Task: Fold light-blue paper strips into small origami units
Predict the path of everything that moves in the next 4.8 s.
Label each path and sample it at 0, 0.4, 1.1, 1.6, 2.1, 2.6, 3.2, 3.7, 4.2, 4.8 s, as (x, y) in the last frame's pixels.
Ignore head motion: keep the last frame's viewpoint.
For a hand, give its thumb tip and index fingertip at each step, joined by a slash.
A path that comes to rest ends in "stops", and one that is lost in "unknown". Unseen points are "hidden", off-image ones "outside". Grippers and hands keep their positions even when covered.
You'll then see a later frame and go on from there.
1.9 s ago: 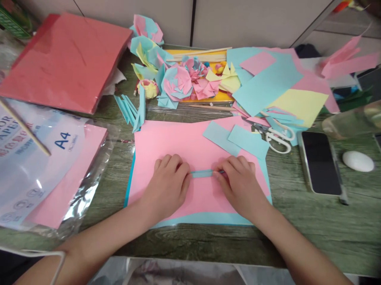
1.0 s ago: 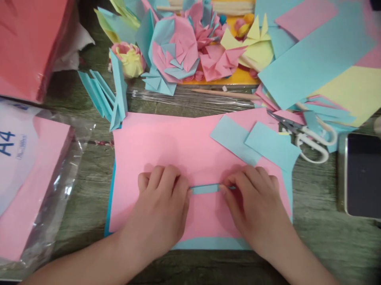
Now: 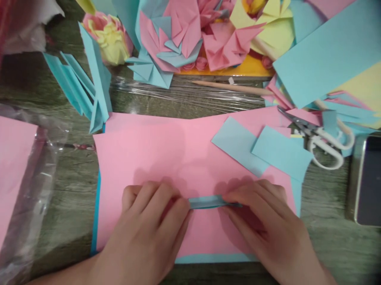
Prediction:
folded light-blue paper strip: (207, 203) (198, 208) (205, 207) (212, 207) (213, 204) (215, 206) stops
left hand: (182, 214)/(186, 209) (178, 224)/(200, 205) (181, 227)/(187, 220) (183, 239)/(196, 219) (179, 253)/(197, 225) (180, 234)/(196, 220) (183, 226)/(195, 218) (188, 228)/(197, 217) (190, 231)/(198, 220) (185, 223)/(195, 217)
right hand: (234, 206)/(229, 203) (230, 245)/(218, 235) (233, 221)/(224, 213) (247, 215)/(235, 209) (262, 242)/(235, 214) (267, 224)/(242, 219) (246, 217)/(238, 210) (248, 216)/(238, 209) (248, 218)/(239, 210) (246, 215)/(237, 207)

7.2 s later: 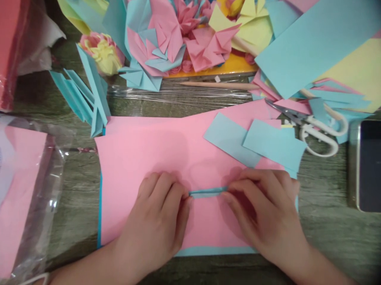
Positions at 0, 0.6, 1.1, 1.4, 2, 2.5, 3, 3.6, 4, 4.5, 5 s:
folded light-blue paper strip: (207, 192) (206, 194) (205, 194) (205, 194) (207, 195) (211, 197) (209, 200) (216, 205) (212, 204) (206, 206) (203, 208)
left hand: (184, 201)/(188, 202) (185, 202)/(184, 205) (187, 201)/(183, 202) (186, 201)/(181, 201) (184, 200)/(191, 191) (184, 198)/(199, 198) (194, 232)/(204, 209) (195, 227)/(216, 207) (186, 228)/(202, 210) (176, 231)/(188, 211) (180, 215)/(190, 206)
right hand: (229, 194)/(232, 192) (229, 193)/(230, 194) (228, 194)/(227, 188) (229, 194)/(227, 189) (228, 193)/(224, 180) (227, 195)/(223, 176) (228, 198)/(223, 178) (239, 203)/(232, 181) (241, 202)/(225, 180) (242, 202)/(226, 180) (243, 206)/(231, 195)

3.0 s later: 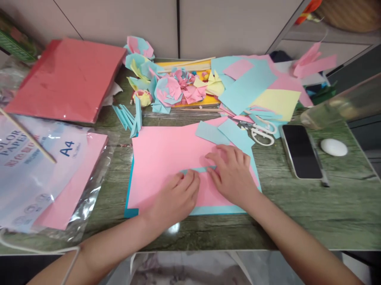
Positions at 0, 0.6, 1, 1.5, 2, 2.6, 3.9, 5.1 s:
folded light-blue paper strip: (199, 170) (203, 170) (201, 171) (198, 172) (196, 172) (193, 173) (192, 177) (189, 173)
left hand: (192, 188)/(198, 177) (192, 187)/(204, 174) (186, 186)/(196, 176) (180, 187)/(187, 178) (182, 177)/(188, 172) (182, 179)/(184, 169) (186, 182)/(184, 176) (185, 182)/(183, 166)
right hand: (211, 168)/(207, 157) (216, 168)/(211, 155) (218, 169)/(208, 156) (218, 168)/(208, 155) (218, 168)/(212, 164) (211, 175)/(209, 170) (210, 178)/(206, 170) (209, 178)/(202, 169)

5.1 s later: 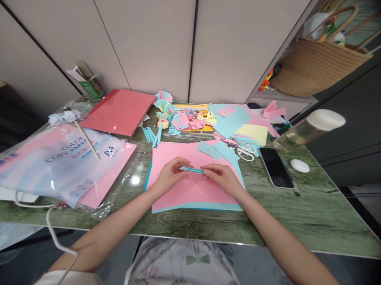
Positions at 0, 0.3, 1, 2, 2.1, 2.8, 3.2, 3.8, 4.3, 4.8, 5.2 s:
folded light-blue paper strip: (193, 169) (194, 168) (197, 173) (197, 172) (196, 172) (197, 178) (199, 176) (201, 172) (199, 176) (201, 174) (202, 173)
left hand: (190, 173)/(189, 164) (190, 172)/(189, 164) (191, 173)/(192, 172) (192, 175)/(194, 170) (193, 175)/(194, 168) (196, 182)/(196, 182) (197, 180)/(193, 189) (193, 176)/(194, 185) (197, 181)/(197, 186) (196, 180)/(195, 187) (195, 178)/(197, 185)
right hand: (206, 172)/(201, 169) (205, 173)/(203, 170) (205, 174)/(202, 169) (208, 174)/(206, 172) (207, 175)/(206, 172) (201, 179)/(202, 171) (203, 175)/(202, 176) (211, 168)/(211, 168) (203, 175)/(203, 175) (210, 168)/(210, 175) (211, 167)/(212, 173)

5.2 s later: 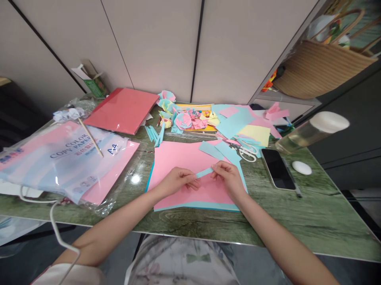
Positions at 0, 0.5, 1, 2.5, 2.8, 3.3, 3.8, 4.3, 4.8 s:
folded light-blue paper strip: (204, 173) (202, 177) (203, 178) (202, 171) (202, 176) (201, 182) (200, 179) (153, 142) (159, 143)
light-blue paper rectangle: (229, 152) (229, 152) (229, 152) (229, 152) (229, 152) (229, 152) (229, 152) (225, 152) (223, 159)
left hand: (198, 177)/(199, 184) (200, 182)/(196, 189) (199, 179)/(195, 190) (192, 175)/(194, 184) (196, 179)/(193, 188) (199, 184)/(195, 192) (197, 181)/(195, 188) (158, 144)/(155, 132) (172, 157)/(178, 150)
right hand: (214, 166)/(215, 173) (207, 172)/(208, 178) (205, 174)/(207, 177) (215, 167)/(213, 168) (210, 172)/(207, 173) (202, 181)/(202, 184) (204, 178)/(201, 181) (227, 160)/(227, 148) (226, 162)/(221, 155)

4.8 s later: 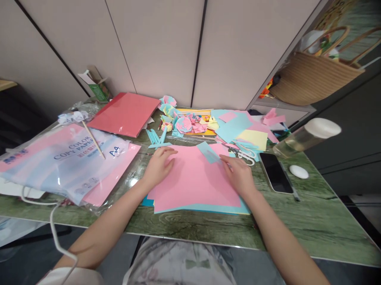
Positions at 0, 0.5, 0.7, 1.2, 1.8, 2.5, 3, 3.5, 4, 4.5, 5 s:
light-blue paper rectangle: (223, 162) (196, 173) (198, 171) (196, 171) (196, 173) stops
left hand: (173, 160)/(178, 153) (190, 183)/(192, 184) (189, 180)/(190, 182) (197, 201)/(203, 188) (201, 208)/(202, 188) (200, 206)/(202, 187) (200, 209)/(202, 188) (200, 207)/(202, 187) (200, 207)/(202, 187) (200, 207)/(203, 187) (201, 211)/(203, 186)
right hand: (225, 165)/(220, 158) (207, 184)/(201, 181) (208, 180)/(207, 181) (209, 176)/(209, 179) (211, 174)/(210, 175) stops

